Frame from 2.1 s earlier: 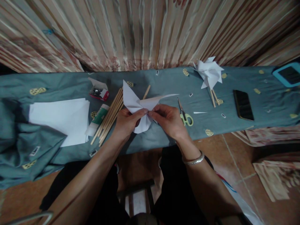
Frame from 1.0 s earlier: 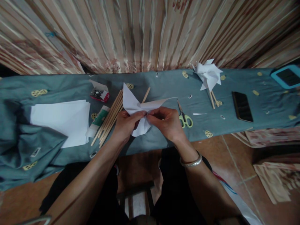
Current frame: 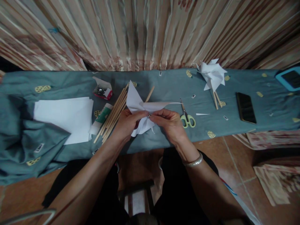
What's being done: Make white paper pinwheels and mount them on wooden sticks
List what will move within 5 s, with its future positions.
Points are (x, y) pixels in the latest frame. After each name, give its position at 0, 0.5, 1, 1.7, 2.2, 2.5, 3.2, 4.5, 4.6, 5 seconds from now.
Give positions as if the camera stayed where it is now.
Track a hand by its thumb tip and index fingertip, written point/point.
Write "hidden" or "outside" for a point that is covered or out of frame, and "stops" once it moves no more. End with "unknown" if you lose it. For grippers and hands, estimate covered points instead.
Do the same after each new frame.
white paper pinwheel: (147, 112) (145, 110) (150, 112) (158, 107) (153, 111) (151, 112) (148, 106) stops
metal thumbtack: (149, 115) (162, 114) (166, 106) hidden hidden hidden hidden hidden hidden hidden
wooden stick: (150, 95) (150, 95) (150, 95) (138, 120) (147, 94) (147, 94) hidden hidden hidden hidden
left hand: (151, 113)/(148, 112) (149, 110)/(145, 107) (154, 112)/(149, 108) (150, 107)/(151, 105) (155, 112)/(151, 110) (153, 113)/(148, 110) (151, 109)/(148, 105) (152, 115)/(148, 107) (149, 117)/(146, 108) (149, 116)/(146, 110)
right hand: (149, 117)/(152, 117) (162, 115)/(165, 116) (165, 110)/(168, 98) (161, 107)/(163, 102) (154, 112)/(155, 104) (154, 111)/(154, 108) (159, 108)/(160, 100) (155, 112)/(157, 105) (156, 111)/(158, 104) (155, 114)/(158, 106)

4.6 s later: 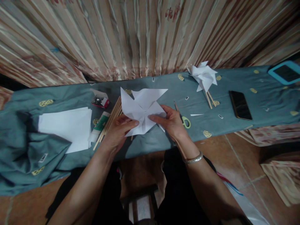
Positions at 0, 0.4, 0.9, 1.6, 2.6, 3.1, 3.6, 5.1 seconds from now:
white paper pinwheel: (144, 112) (142, 113) (143, 114) (144, 116) (137, 113) (137, 112) (138, 113) (144, 116)
left hand: (142, 123)/(140, 114) (142, 122)/(140, 116) (141, 117)/(140, 116) (143, 119)/(141, 117) (141, 114)/(139, 112) (139, 113)/(138, 111) (140, 113)/(139, 112) (144, 118)/(142, 115)
right hand: (149, 116)/(151, 109) (148, 119)/(151, 111) (147, 118)/(150, 111) (147, 116)/(150, 111) (145, 122)/(148, 121) (147, 122)/(148, 122) (146, 121)/(149, 118) (146, 118)/(148, 115)

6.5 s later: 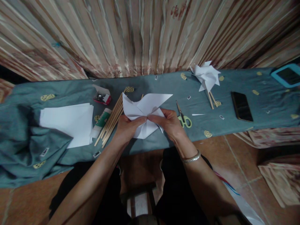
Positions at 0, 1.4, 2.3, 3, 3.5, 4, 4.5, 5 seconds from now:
white paper pinwheel: (146, 115) (147, 114) (145, 115) (145, 115) (145, 115) (144, 115) (142, 116) (138, 113)
left hand: (148, 117)/(145, 113) (149, 119)/(147, 116) (149, 116)/(146, 113) (148, 115)/(145, 111) (148, 116)/(144, 111) (146, 116)/(144, 111) (146, 116)/(143, 111) (139, 112)/(135, 109)
right hand: (147, 118)/(147, 116) (146, 102)/(153, 93) (147, 112)/(151, 101) (146, 112)/(151, 101) (145, 111)/(150, 102) (146, 113)/(150, 101) (145, 112)/(154, 97) (169, 104)/(170, 100)

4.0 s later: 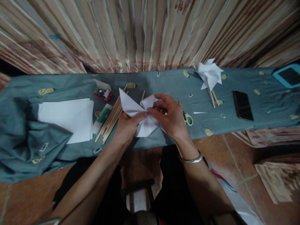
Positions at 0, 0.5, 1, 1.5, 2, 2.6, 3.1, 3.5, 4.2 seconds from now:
white paper pinwheel: (146, 112) (144, 112) (140, 109) (110, 94) (121, 103) (133, 108) (139, 108) stops
metal thumbtack: hidden hidden hidden hidden (158, 114) (153, 112) (147, 109) (143, 110) (142, 111)
left hand: (149, 113)/(146, 107) (148, 113)/(145, 108) (141, 108)/(137, 105) (115, 93)/(108, 92) (124, 102)/(119, 100) (134, 107)/(131, 105) (141, 109)/(137, 107) (142, 110)/(138, 108) (143, 111)/(138, 108)
right hand: (148, 109)/(153, 98) (147, 109)/(157, 93) (172, 101)/(173, 97) (165, 112)/(160, 112) (160, 115)/(160, 117) (162, 117)/(159, 117) (147, 113)/(148, 111) (144, 113)/(145, 111) (144, 114)/(145, 112)

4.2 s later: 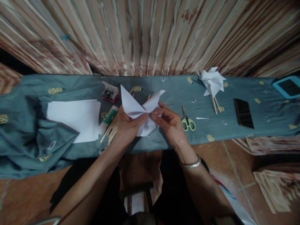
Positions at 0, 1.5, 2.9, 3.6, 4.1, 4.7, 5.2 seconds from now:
left hand: (150, 115)/(145, 111) (149, 115)/(144, 112) (152, 116)/(148, 113) (154, 119)/(150, 115) (154, 119)/(149, 116) (151, 117)/(148, 115) (151, 117)/(148, 115)
right hand: (151, 117)/(152, 116) (151, 118)/(153, 118) (152, 117)/(154, 119) (154, 118)/(158, 105) stops

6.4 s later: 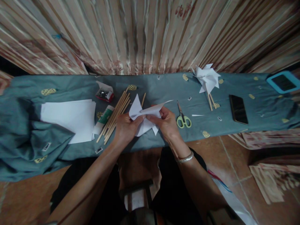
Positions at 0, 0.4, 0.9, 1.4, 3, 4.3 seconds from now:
white paper pinwheel: (145, 116) (145, 116) (145, 116) (145, 115) (157, 125) (176, 131)
wooden stick: (143, 100) (143, 100) (143, 100) (143, 100) (140, 112) (166, 119)
left hand: (145, 115)/(142, 120) (143, 116)/(140, 122) (143, 116)/(140, 122) (144, 116)/(144, 116) (141, 113)/(141, 111) (147, 129)/(147, 127)
right hand: (146, 116)/(151, 109) (146, 116)/(150, 112) (146, 117)/(149, 112) (146, 116)/(152, 107) (165, 126)/(168, 112) (189, 137)/(203, 113)

